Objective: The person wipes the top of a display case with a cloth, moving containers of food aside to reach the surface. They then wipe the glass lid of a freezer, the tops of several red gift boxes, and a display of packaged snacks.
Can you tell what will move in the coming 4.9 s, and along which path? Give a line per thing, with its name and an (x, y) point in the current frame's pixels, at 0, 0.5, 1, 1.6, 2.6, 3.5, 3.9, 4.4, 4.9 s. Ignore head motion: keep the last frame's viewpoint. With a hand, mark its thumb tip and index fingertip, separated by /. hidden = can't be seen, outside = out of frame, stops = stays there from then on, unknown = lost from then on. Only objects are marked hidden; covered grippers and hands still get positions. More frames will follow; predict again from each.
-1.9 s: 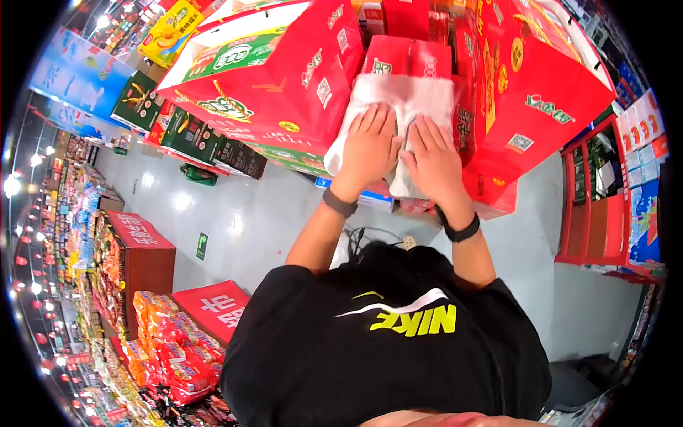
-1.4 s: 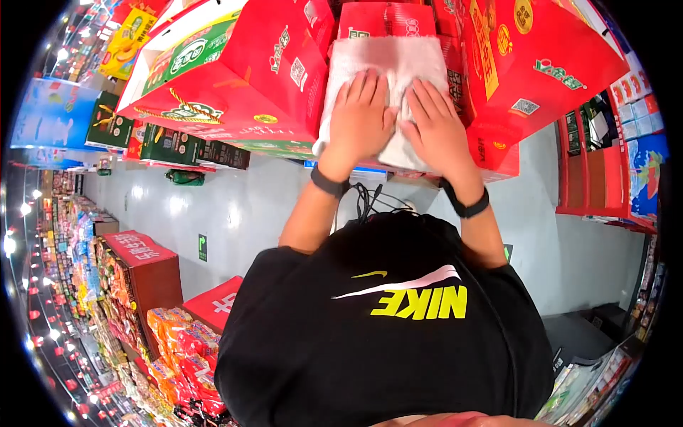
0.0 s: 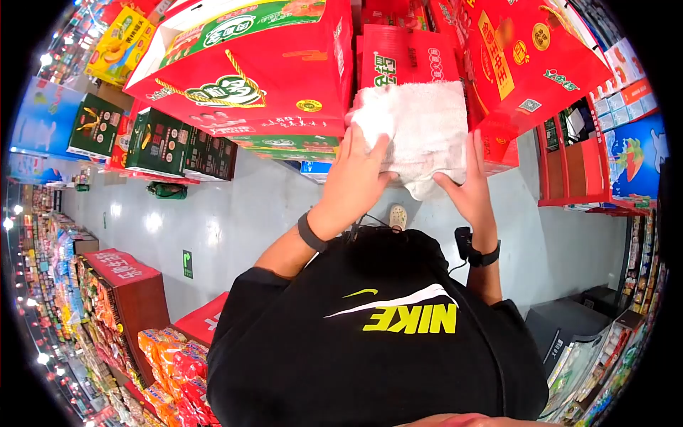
white cloth: (414, 130) (420, 127) (423, 85) (412, 64) (415, 133) (416, 113) (416, 131) (417, 134) (398, 125)
left hand: (389, 171)/(381, 128) (413, 124)/(413, 107) (411, 66)/(400, 52) (411, 45)/(395, 25) (416, 142)/(403, 110) (404, 129)/(403, 104) (432, 151)/(438, 126) (416, 155)/(427, 129) (386, 149)/(377, 125)
right hand: (441, 167)/(471, 126) (422, 123)/(424, 88) (428, 72)/(420, 49) (415, 51)/(415, 31) (426, 129)/(423, 102) (421, 129)/(426, 105) (454, 140)/(457, 123) (458, 134)/(457, 118) (394, 151)/(407, 120)

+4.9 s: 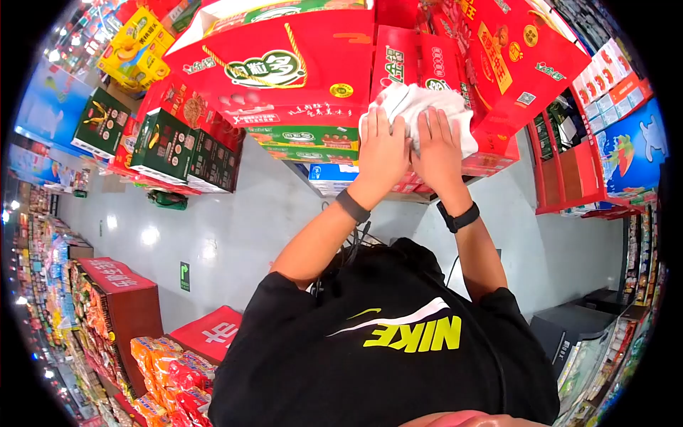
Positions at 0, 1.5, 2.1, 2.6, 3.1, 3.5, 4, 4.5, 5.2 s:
white cloth: (416, 115) (439, 120) (435, 119) (438, 116) (352, 125) (303, 165) (232, 189) (191, 204) (166, 159)
left hand: (407, 136)/(399, 114) (414, 135)/(421, 110) (411, 132)/(421, 112) (416, 140)/(424, 123) (328, 114)/(325, 90) (268, 157)/(265, 148) (209, 192)/(205, 186) (173, 215)/(171, 208) (147, 170)/(147, 165)
right hand: (412, 140)/(423, 112) (459, 140)/(452, 120) (453, 140)/(449, 121) (444, 133)/(438, 118) (372, 106)/(370, 95) (322, 153)/(330, 147) (246, 184)/(256, 174) (207, 203)/(209, 192) (182, 152)/(184, 147)

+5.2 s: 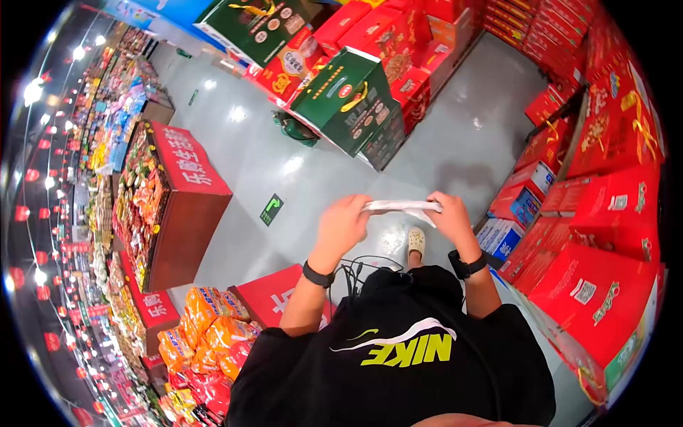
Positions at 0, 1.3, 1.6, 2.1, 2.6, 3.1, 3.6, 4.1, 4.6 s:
white cloth: (402, 208) (218, 191) (203, 177) (175, 137) (170, 110) (165, 97) (159, 76) (158, 61) (159, 56)
left hand: (367, 210)/(369, 199) (197, 211)/(197, 210) (182, 191)/(181, 190) (159, 152)/(159, 153) (158, 123)/(156, 119) (152, 104)/(152, 103) (148, 89)/(148, 87) (151, 69)/(149, 66) (149, 66)/(149, 64)
right hand: (426, 206)/(429, 199) (236, 158)/(239, 156) (216, 140)/(219, 139) (188, 111)/(189, 110) (183, 95)/(186, 88) (181, 79)/(181, 78) (172, 63)/(171, 61) (171, 48)/(172, 48) (171, 43)/(172, 45)

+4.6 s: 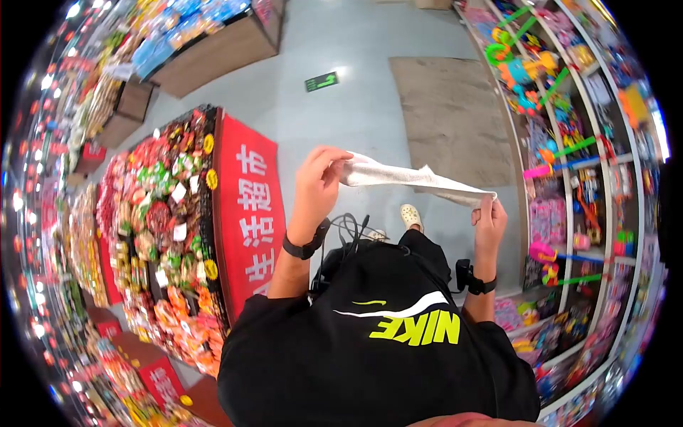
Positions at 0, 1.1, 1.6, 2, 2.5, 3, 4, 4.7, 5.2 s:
white cloth: (414, 179) (300, 219) (280, 192) (291, 114) (301, 30) outside outside outside outside
left hand: (338, 158)/(348, 153) (245, 266)/(243, 264) (243, 237)/(238, 230) (235, 138)/(238, 138) (253, 44)/(253, 44) outside outside outside outside
right hand: (486, 190)/(478, 204) (349, 136)/(355, 156) (340, 123)/(333, 133) (349, 70)/(347, 69) (347, 8)/(345, 13) outside outside outside outside

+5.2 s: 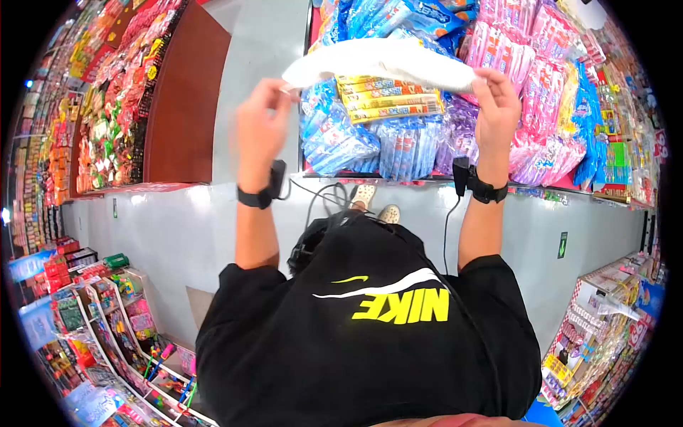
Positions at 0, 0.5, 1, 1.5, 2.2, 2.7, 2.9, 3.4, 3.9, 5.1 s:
white cloth: (380, 62) (380, 78) (393, 78) (384, 80) (386, 77) (387, 80) (395, 80) (422, 82) (469, 109) (503, 61)
left hand: (288, 87)/(289, 86) (372, 80)/(368, 68) (394, 76)/(380, 53) (380, 75)/(366, 56) (382, 67)/(368, 50) (386, 87)/(375, 65) (396, 91)/(389, 69) (430, 99)/(429, 75) (463, 93)/(457, 88) (496, 69)/(500, 52)
right hand: (477, 74)/(476, 61) (397, 97)/(406, 69) (396, 95)/(401, 69) (382, 91)/(388, 66) (386, 84)/(389, 62) (391, 104)/(390, 81) (401, 107)/(400, 83) (439, 110)/(438, 92) (481, 101)/(479, 95) (498, 71)/(505, 54)

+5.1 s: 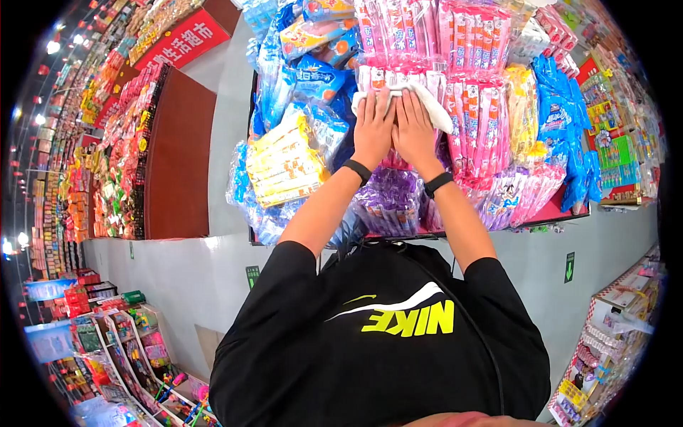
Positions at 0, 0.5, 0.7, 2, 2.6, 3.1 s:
white cloth: (399, 105) (413, 119) (414, 112) (365, 259) (374, 250) (393, 196)
left hand: (392, 118)/(392, 96) (399, 128)/(404, 106) (402, 122)/(406, 101) (350, 243)/(350, 237) (366, 250)/(351, 241) (374, 194)/(377, 183)
right hand: (395, 121)/(399, 95) (411, 131)/(412, 106) (412, 123)/(414, 99) (391, 248)/(392, 245) (393, 239)/(394, 238) (404, 187)/(404, 180)

